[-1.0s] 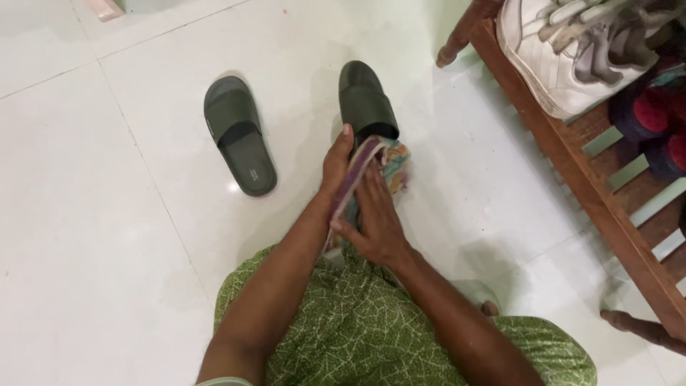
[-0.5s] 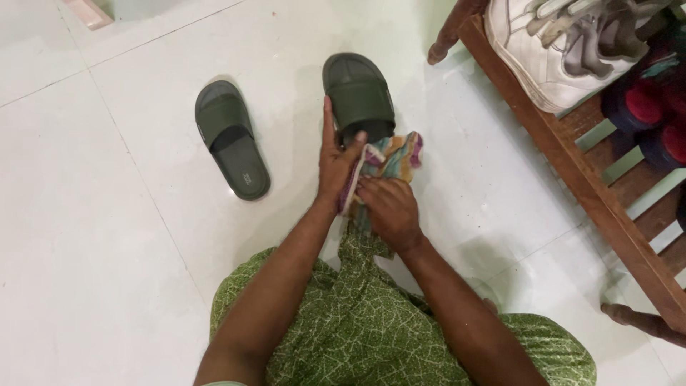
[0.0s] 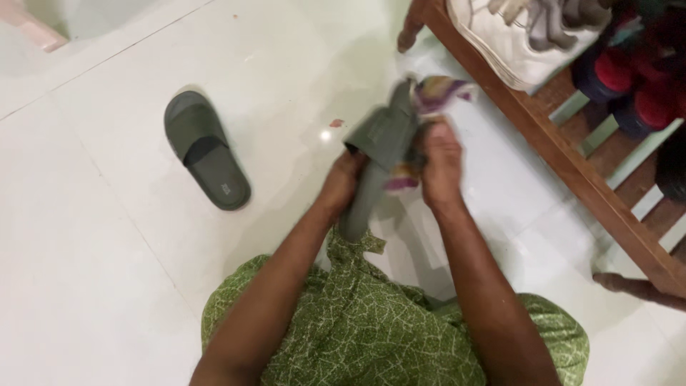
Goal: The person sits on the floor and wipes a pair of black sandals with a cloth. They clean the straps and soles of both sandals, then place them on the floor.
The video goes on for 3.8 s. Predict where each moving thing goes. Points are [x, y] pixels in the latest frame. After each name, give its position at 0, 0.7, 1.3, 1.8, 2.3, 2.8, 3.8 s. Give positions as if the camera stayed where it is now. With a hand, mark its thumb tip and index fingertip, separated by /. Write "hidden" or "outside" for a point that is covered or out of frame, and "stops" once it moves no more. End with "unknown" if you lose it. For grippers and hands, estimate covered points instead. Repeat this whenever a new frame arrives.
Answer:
dark slide sandal: [381, 155] [398, 187] [360, 147] [370, 155] [364, 131] [398, 108] [357, 185]
multicolored striped cloth: [431, 105] [450, 106] [369, 166] [392, 169] [418, 164] [430, 154] [438, 230]
left hand: [356, 150]/[369, 150] [380, 171]/[387, 167] [370, 158]/[384, 163] [350, 150]/[357, 145] [362, 146]/[327, 115] [400, 180]/[339, 128] [366, 247]/[352, 205]
right hand: [450, 124]/[438, 103] [448, 129]/[444, 98] [345, 195]/[373, 145] [402, 157]/[387, 145] [402, 160]/[398, 151] [419, 148]/[401, 146] [420, 239]/[411, 224]

